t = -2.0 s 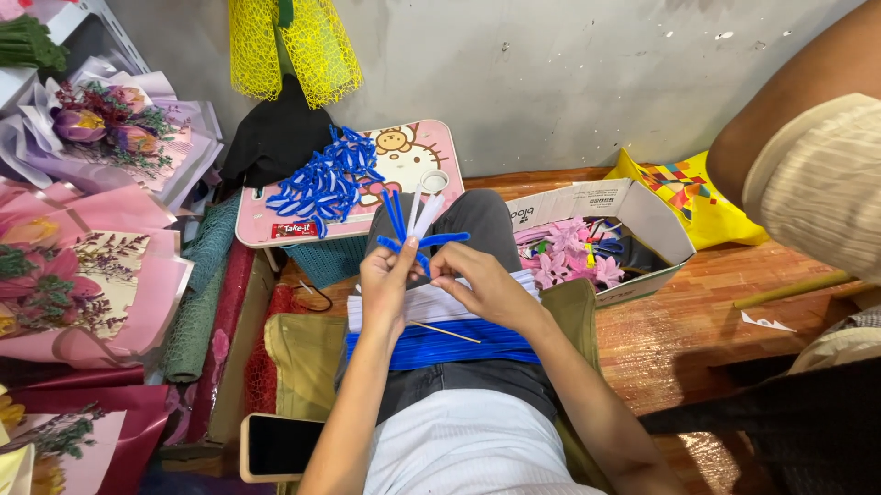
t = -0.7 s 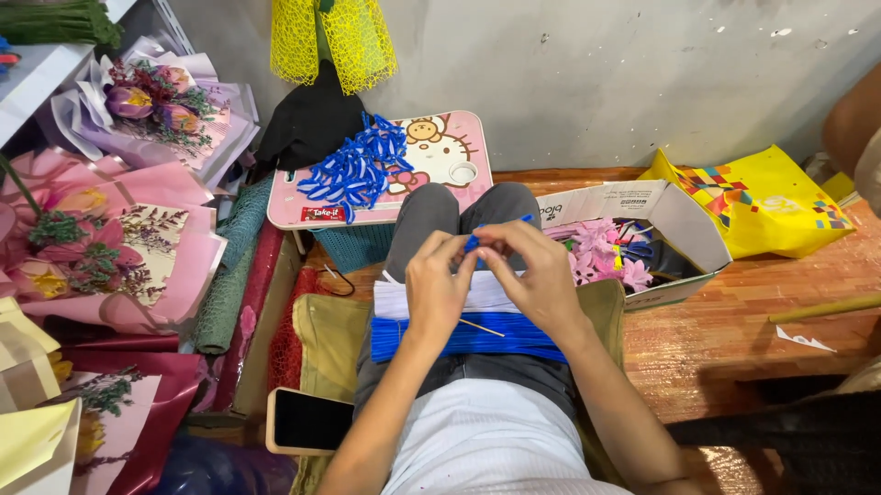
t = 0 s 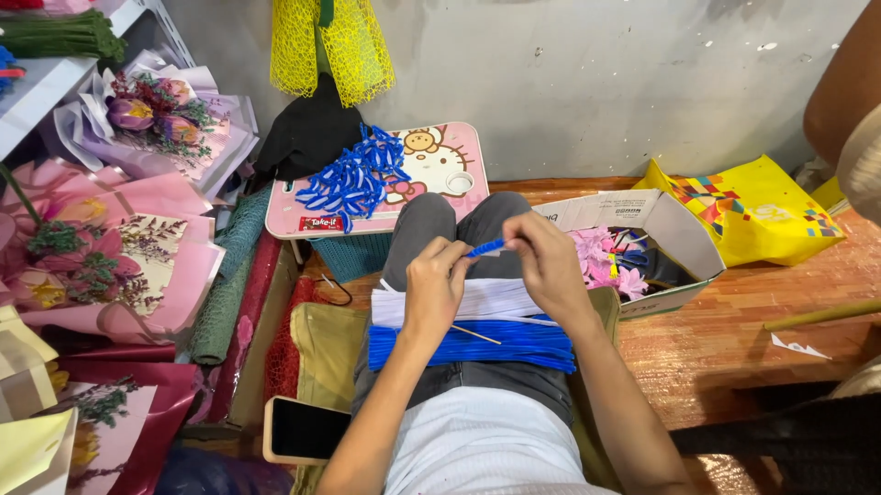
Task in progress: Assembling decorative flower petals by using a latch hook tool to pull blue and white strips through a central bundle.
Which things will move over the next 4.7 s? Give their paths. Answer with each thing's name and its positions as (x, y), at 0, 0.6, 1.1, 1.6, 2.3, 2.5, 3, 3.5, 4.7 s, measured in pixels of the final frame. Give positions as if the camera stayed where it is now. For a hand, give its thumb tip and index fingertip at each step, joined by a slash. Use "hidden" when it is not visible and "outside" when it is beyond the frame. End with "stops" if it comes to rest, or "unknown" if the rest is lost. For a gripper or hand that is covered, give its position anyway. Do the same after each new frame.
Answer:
blue and white pipe cleaner petal: (485, 249) (492, 263) (484, 251) (494, 275) (500, 282) (497, 286) (499, 281) (499, 277) (511, 262)
left hand: (468, 259)/(475, 254) (484, 268)/(478, 268) (482, 257)/(478, 257) (508, 286)/(503, 301) (496, 307)/(490, 317) (501, 300)/(495, 311) (506, 285)/(508, 291) (504, 294)/(508, 299) (496, 260)/(504, 283)
right hand: (508, 235)/(506, 244) (577, 199)/(576, 203) (473, 227)/(466, 224) (526, 266)/(521, 294) (473, 290)/(467, 314) (488, 290)/(452, 253) (473, 271)/(462, 285) (493, 278)/(478, 279) (493, 257)/(459, 220)

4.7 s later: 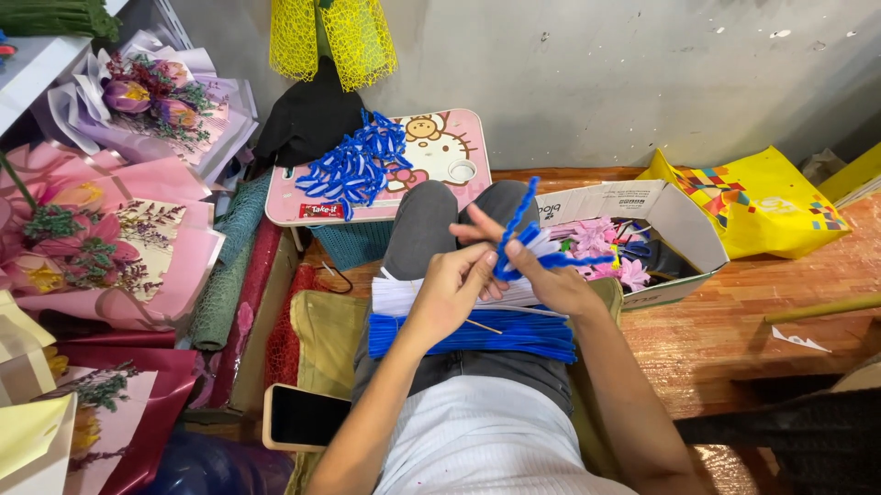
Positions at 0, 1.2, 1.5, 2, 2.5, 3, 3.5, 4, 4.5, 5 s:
blue and white pipe cleaner petal: (515, 253) (509, 284) (527, 291) (552, 273) (557, 272) (558, 259) (552, 259) (561, 266) (555, 268) (541, 267)
left hand: (499, 251)/(507, 274) (517, 269)/(518, 302) (524, 275)/(507, 320) (543, 295)/(521, 276) (542, 295)/(519, 288) (521, 271)/(525, 275) (512, 262)/(518, 262) (521, 280)/(523, 284) (520, 276)/(510, 294) (516, 265)/(517, 266)
right hand: (496, 247)/(462, 209) (528, 262)/(475, 261) (562, 272)/(487, 239) (587, 240)/(519, 223) (587, 238)/(521, 214) (577, 260)/(532, 181) (563, 252)/(504, 195) (557, 252)/(487, 230) (569, 247)/(503, 220) (563, 256)/(506, 199)

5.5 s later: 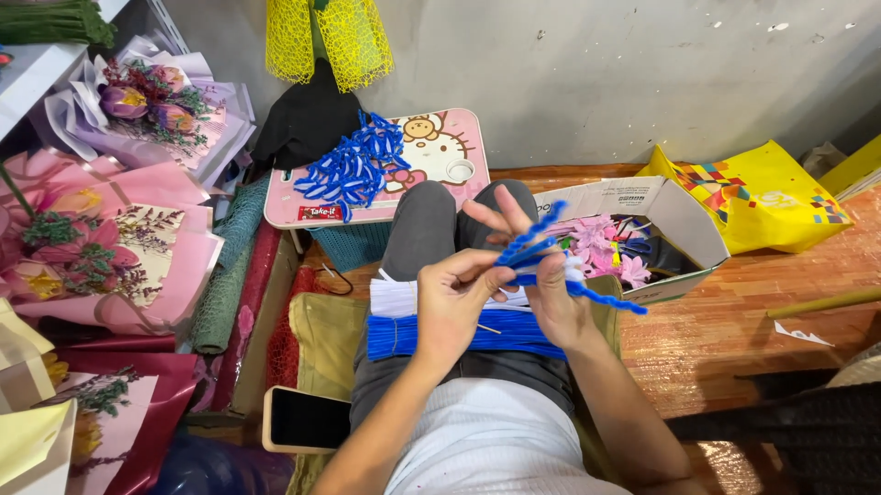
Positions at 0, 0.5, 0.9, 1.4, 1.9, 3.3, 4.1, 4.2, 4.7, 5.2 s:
blue and white pipe cleaner petal: (534, 258) (535, 263) (541, 270) (512, 295) (473, 285) (479, 266) (473, 262) (471, 261) (469, 258) (475, 265)
left hand: (516, 268)/(513, 266) (517, 273)/(517, 275) (525, 279)/(529, 282) (498, 270)/(506, 287) (455, 261)/(461, 290) (508, 268)/(499, 271) (504, 265)/(490, 256) (502, 265)/(488, 256) (497, 259)/(483, 250) (442, 244)/(488, 226)
right hand: (560, 263)/(499, 191) (538, 279)/(476, 195) (544, 251)/(472, 235) (530, 277)/(461, 249) (500, 301)/(499, 244) (517, 265)/(512, 259) (503, 273)/(506, 263) (503, 277)/(508, 265) stops

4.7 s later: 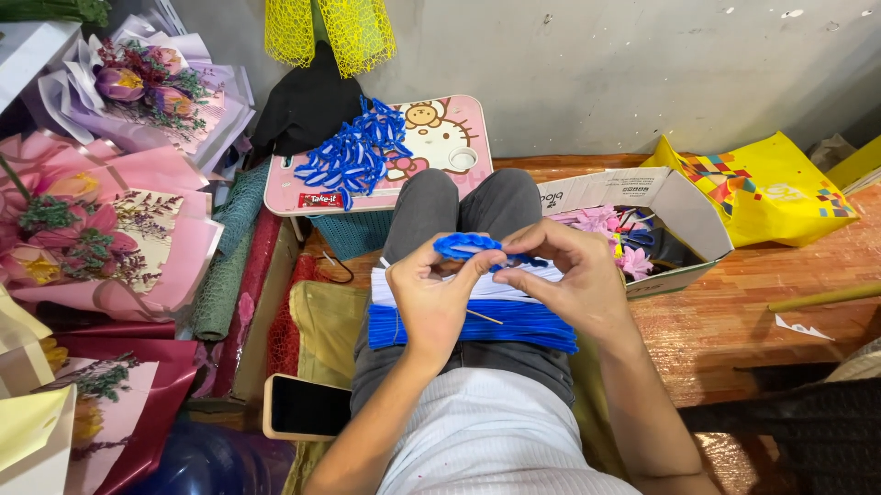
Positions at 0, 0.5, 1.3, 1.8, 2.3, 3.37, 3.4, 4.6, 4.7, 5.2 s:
blue and white pipe cleaner petal: (475, 247) (481, 255) (475, 260) (481, 242) (487, 244) (481, 241) (480, 240) (457, 243) (454, 242) (481, 240)
left hand: (504, 249)/(489, 239) (449, 233)/(496, 215) (438, 259)/(491, 224) (495, 238)/(504, 226) (495, 252)/(492, 247) (496, 243)/(493, 231) (495, 241)/(493, 227) (458, 231)/(454, 216) (448, 228)/(447, 215) (470, 220)/(483, 223)
right hand: (501, 274)/(510, 255) (505, 272)/(515, 254) (503, 280)/(512, 263) (518, 248)/(517, 233) (521, 247)/(525, 241) (508, 252)/(515, 247) (508, 252)/(514, 247) (466, 269)/(478, 240) (462, 273)/(474, 237) (503, 255)/(501, 229)

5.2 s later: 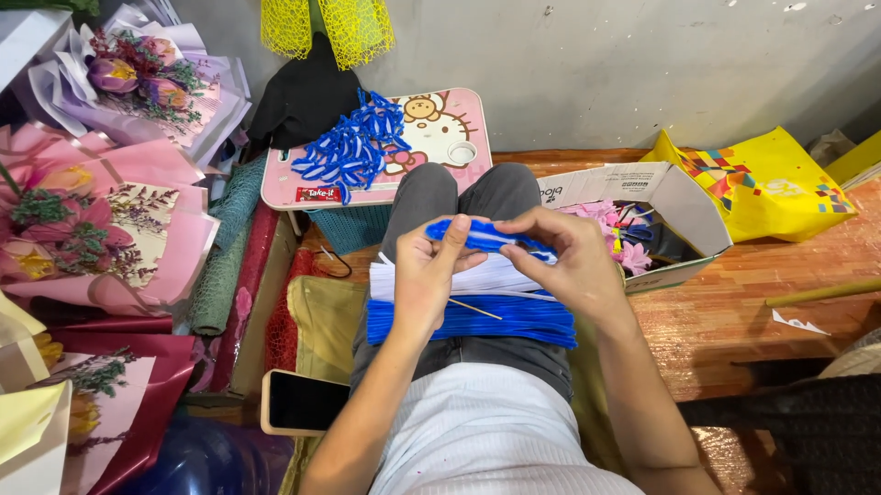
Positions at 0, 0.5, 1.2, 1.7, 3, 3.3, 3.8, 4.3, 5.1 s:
left hand: (470, 216)/(483, 220) (468, 211)/(497, 229) (492, 233)/(487, 216) (497, 237)/(495, 238) (495, 238)/(489, 225) (502, 244)/(491, 218) (498, 239)/(485, 218) (492, 233)/(479, 221) (500, 238)/(493, 235)
right hand: (503, 252)/(502, 226) (514, 251)/(509, 233) (519, 236)/(518, 211) (523, 233)/(521, 225) (515, 249)/(516, 239) (520, 241)/(524, 227) (514, 246)/(515, 233) (505, 252)/(512, 231) (504, 252)/(506, 235)

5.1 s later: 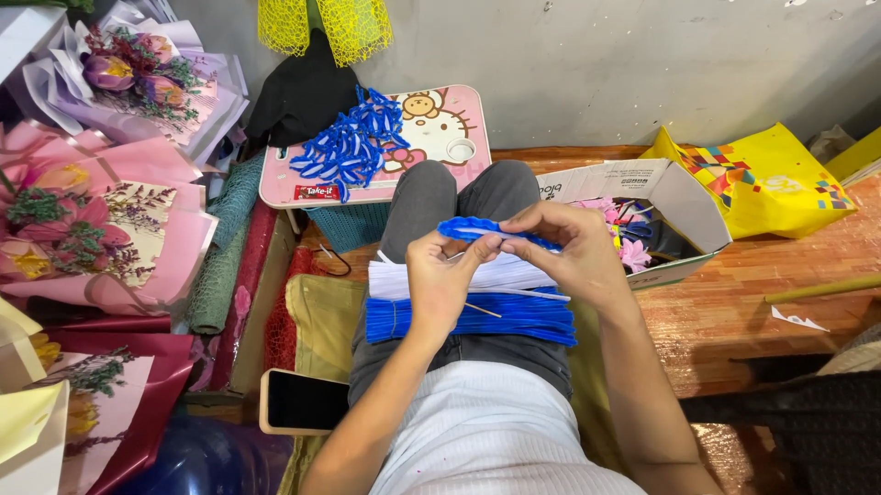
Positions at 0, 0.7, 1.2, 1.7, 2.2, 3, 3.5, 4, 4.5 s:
blue and white pipe cleaner petal: (482, 231) (474, 236) (456, 227) (430, 216) (463, 230) (441, 230) (454, 235) (444, 223) (451, 226)
left hand: (499, 235)/(492, 232) (493, 226)/(487, 224) (467, 218)/(464, 221) (439, 207)/(436, 207) (485, 226)/(480, 218) (450, 210)/(453, 210) (488, 239)/(480, 237) (462, 210)/(461, 211) (464, 214)/(464, 218)
right hand: (503, 249)/(505, 232) (503, 241)/(502, 209) (503, 239)/(526, 210) (487, 246)/(480, 247) (490, 193)/(499, 194) (466, 220)/(460, 231) (479, 229)/(486, 239) (467, 230)/(479, 231) (478, 222)/(469, 227)

